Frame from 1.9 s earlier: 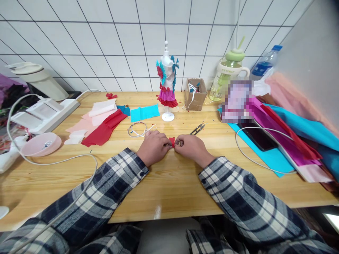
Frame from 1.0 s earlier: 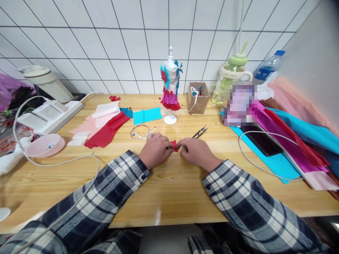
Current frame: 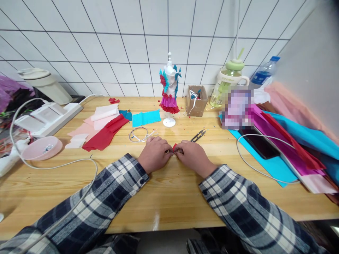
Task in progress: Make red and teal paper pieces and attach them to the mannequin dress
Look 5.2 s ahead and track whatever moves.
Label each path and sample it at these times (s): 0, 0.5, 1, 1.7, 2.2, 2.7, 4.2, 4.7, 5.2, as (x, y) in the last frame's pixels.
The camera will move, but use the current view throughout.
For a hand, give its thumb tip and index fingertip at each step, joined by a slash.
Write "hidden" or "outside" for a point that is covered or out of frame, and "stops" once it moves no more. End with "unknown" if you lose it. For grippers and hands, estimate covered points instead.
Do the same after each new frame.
small red paper piece: (175, 148) (174, 149) (175, 150) (175, 150) (174, 151) (175, 151) (173, 150) (173, 150) (180, 163)
black thread snips: (199, 135) (199, 135) (199, 135) (199, 135) (199, 135) (199, 135) (199, 135) (195, 138) (180, 141)
left hand: (173, 154)/(171, 154) (173, 154)/(171, 153) (173, 154)/(172, 154) (173, 153)/(172, 154) (173, 153)/(171, 154) (173, 152)/(172, 152) (171, 151)/(172, 152) (170, 152)/(172, 153) (177, 163)/(180, 163)
right hand: (177, 152)/(176, 154) (177, 153)/(175, 152) (177, 152)/(176, 154) (177, 152)/(177, 153) (178, 152)/(176, 153) (178, 152)/(176, 151) (177, 149)/(176, 148) (202, 123)/(206, 127) (177, 137)/(176, 139)

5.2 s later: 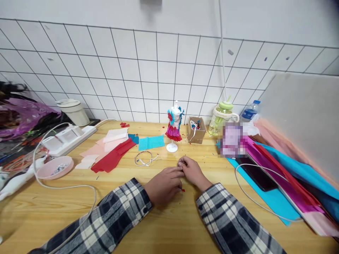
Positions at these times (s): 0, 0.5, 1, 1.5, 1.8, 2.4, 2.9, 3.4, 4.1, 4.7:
small red paper piece: (183, 190) (184, 189) (178, 179) (172, 168) (173, 168) (175, 170) (170, 166) (174, 182) (171, 177) (172, 171)
black thread snips: (183, 167) (187, 179) (186, 183) hidden hidden hidden hidden hidden hidden hidden
left hand: (180, 190)/(183, 190) (184, 189)/(183, 188) (180, 181)/(182, 181) (173, 170)/(172, 171) (173, 171)/(172, 172) (173, 173)/(174, 174) (170, 168)/(169, 167) (173, 182)/(174, 183) (170, 177)/(167, 178) (173, 172)/(171, 172)
right hand: (180, 163)/(179, 164) (179, 162)/(180, 163) (183, 159)/(184, 159) (171, 173)/(171, 173) (171, 172)/(172, 173) (174, 173)/(175, 175) (173, 170)/(171, 166) (176, 178)/(175, 180) (173, 175)/(174, 177) (174, 170)/(173, 172)

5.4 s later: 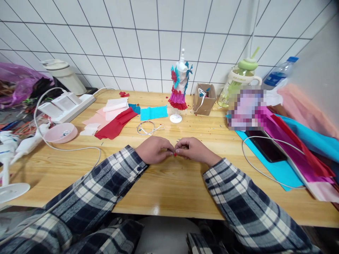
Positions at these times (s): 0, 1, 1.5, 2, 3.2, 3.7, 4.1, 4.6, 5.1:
small red paper piece: (174, 154) (173, 142) (174, 142) (174, 145) (174, 139) (173, 143) (173, 138) stops
left hand: (173, 154)/(176, 155) (172, 144)/(172, 145) (175, 144)/(174, 145) (176, 143)/(175, 144) (175, 140)/(172, 138) (175, 140)/(173, 141) (172, 136)/(173, 137) stops
right hand: (176, 152)/(175, 153) (172, 142)/(172, 142) (173, 144)/(173, 140) (175, 145)/(174, 132) (173, 140)/(175, 141) (177, 141)/(176, 141) (174, 139)/(175, 142) stops

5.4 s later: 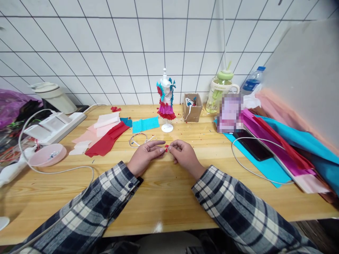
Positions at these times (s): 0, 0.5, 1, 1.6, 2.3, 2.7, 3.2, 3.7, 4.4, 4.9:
small red paper piece: (166, 147) (164, 146) (166, 146) (164, 148) (165, 150) (165, 151) (166, 155) (165, 152) (167, 150) (166, 154)
left hand: (166, 150)/(166, 142) (166, 152)/(160, 142) (167, 151)/(160, 143) (168, 152)/(162, 141) (167, 153)/(163, 144) (165, 153)/(163, 143) (166, 157)/(167, 145) (166, 151)/(163, 154) (167, 153)/(166, 153) (167, 154)/(165, 157)
right hand: (168, 148)/(169, 150) (164, 151)/(165, 151) (166, 149)/(167, 150) (167, 150)/(167, 151) (168, 153)/(167, 155) (169, 153)/(167, 153) (168, 158)/(167, 160) (164, 156)/(165, 150) (168, 152)/(168, 146) (165, 157)/(162, 151)

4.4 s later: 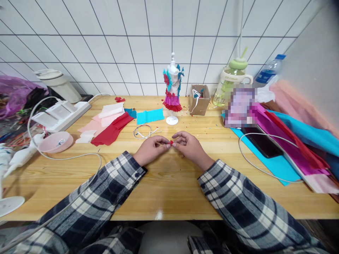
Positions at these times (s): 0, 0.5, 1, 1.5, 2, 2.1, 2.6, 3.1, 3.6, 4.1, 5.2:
black thread snips: hidden hidden hidden (181, 143) (171, 140) (171, 140) (172, 143) (171, 143) (175, 140) (178, 137) (201, 145)
left hand: (172, 145)/(171, 145) (171, 146)/(169, 149) (172, 149)/(172, 147) (169, 143)/(168, 144) (169, 139)/(168, 140) (168, 139)/(168, 141) (170, 141)/(169, 143) (171, 142)/(170, 145) (171, 141)/(169, 143) (171, 143)/(171, 141) (171, 144)/(170, 144)
right hand: (173, 144)/(173, 138) (170, 149)/(166, 143) (174, 149)/(172, 148) (182, 144)/(187, 142) (175, 140)/(172, 146) (173, 141)/(172, 147) (173, 143)/(173, 150) (172, 143)/(173, 150) (172, 142)/(171, 150) (178, 139)/(179, 143) (170, 146)/(170, 146)

